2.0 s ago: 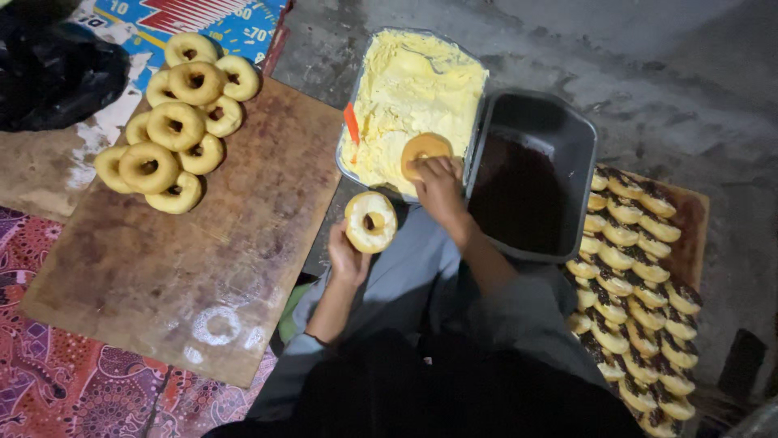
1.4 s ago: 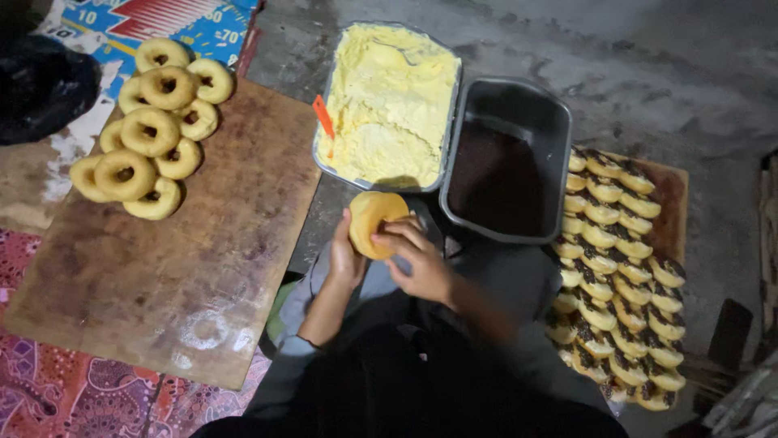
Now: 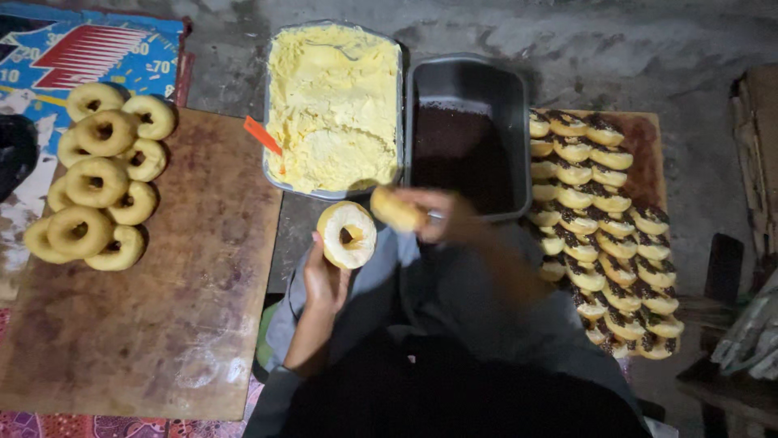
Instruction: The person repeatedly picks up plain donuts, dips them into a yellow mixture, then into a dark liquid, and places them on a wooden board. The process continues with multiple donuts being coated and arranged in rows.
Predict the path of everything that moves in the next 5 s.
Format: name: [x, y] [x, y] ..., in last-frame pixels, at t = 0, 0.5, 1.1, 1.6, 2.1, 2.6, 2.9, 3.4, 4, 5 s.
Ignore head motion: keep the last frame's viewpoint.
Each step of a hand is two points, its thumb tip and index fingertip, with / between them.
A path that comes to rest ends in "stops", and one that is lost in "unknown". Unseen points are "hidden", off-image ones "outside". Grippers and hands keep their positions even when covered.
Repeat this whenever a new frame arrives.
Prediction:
ring donut: [397, 209] [443, 170] [534, 213] [633, 200] [634, 192] [638, 205] stops
ring donut: [346, 235] [379, 241] [346, 239] [341, 235] [350, 241] [417, 248] [454, 172] [456, 183] [625, 201] [631, 182]
left hand: [315, 235]/[341, 222] [352, 232]/[376, 225] [332, 232]/[346, 224] [333, 216]/[356, 210] [340, 229]/[354, 221] [393, 227]/[409, 223] [389, 219]/[403, 216] [385, 218]/[399, 217] [378, 212]/[397, 213] [387, 208]/[404, 211]
right hand: [419, 225]/[405, 187] [438, 180]/[435, 168] [575, 219]/[569, 206] [664, 204]/[665, 198] [634, 196]/[635, 194] [435, 223]/[423, 221] [451, 166]/[453, 156] [472, 166]/[462, 162] [655, 209]/[654, 202] [595, 176]/[593, 176]

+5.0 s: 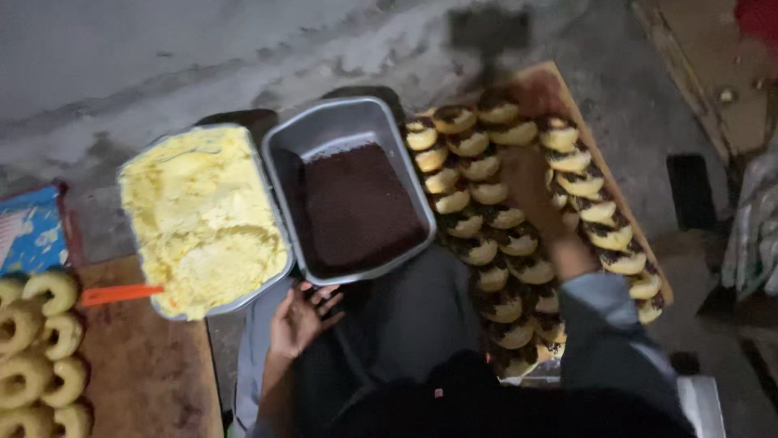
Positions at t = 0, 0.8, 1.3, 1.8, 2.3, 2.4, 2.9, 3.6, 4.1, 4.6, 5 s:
ring donut: [22, 427] [22, 427] outside [238, 356] [204, 340] [196, 301] [180, 343] [189, 344] [248, 348] [256, 318] [270, 289]
ring donut: [17, 381] [17, 381] [133, 356] [255, 330] [228, 350] [223, 345] [235, 344] [243, 337] [250, 338] [271, 326] [288, 329]
left hand: [290, 292]/[310, 286] outside outside [205, 363]/[192, 342] [161, 377]/[191, 348] [152, 382]/[182, 353] [165, 369]/[189, 341] [173, 370]/[202, 339] [191, 382]/[218, 347] [213, 363]/[239, 332] [228, 352]/[257, 327]
right hand: [510, 162]/[508, 162] [219, 397]/[206, 396] [202, 388]/[192, 387] [227, 341]/[228, 323] [210, 370]/[190, 359] [207, 336]/[183, 334] [192, 368]/[161, 363] [197, 379]/[164, 362] [250, 366]/[245, 347] [248, 352]/[241, 328] [254, 322]/[247, 299]

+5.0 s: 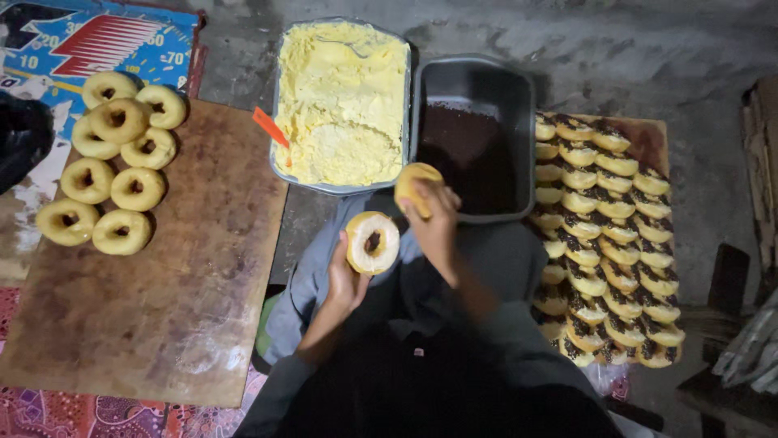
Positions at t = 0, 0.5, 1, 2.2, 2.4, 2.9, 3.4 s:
ring donut: [418, 189] [459, 161] [467, 182] [657, 156] stops
ring donut: [371, 242] [372, 236] [370, 237] [366, 234] [371, 246] [466, 156] [454, 177]
left hand: [341, 231]/[369, 222] [342, 226]/[370, 217] [339, 227]/[367, 219] [345, 212]/[367, 218] [353, 219]/[372, 225] [399, 199]/[418, 209] [399, 199]/[415, 210]
right hand: [398, 208]/[406, 186] [456, 173]/[455, 157] [481, 180]/[475, 168] [697, 161]/[690, 167] [576, 167]/[560, 167] [474, 168]/[471, 159] [455, 189]/[453, 177]

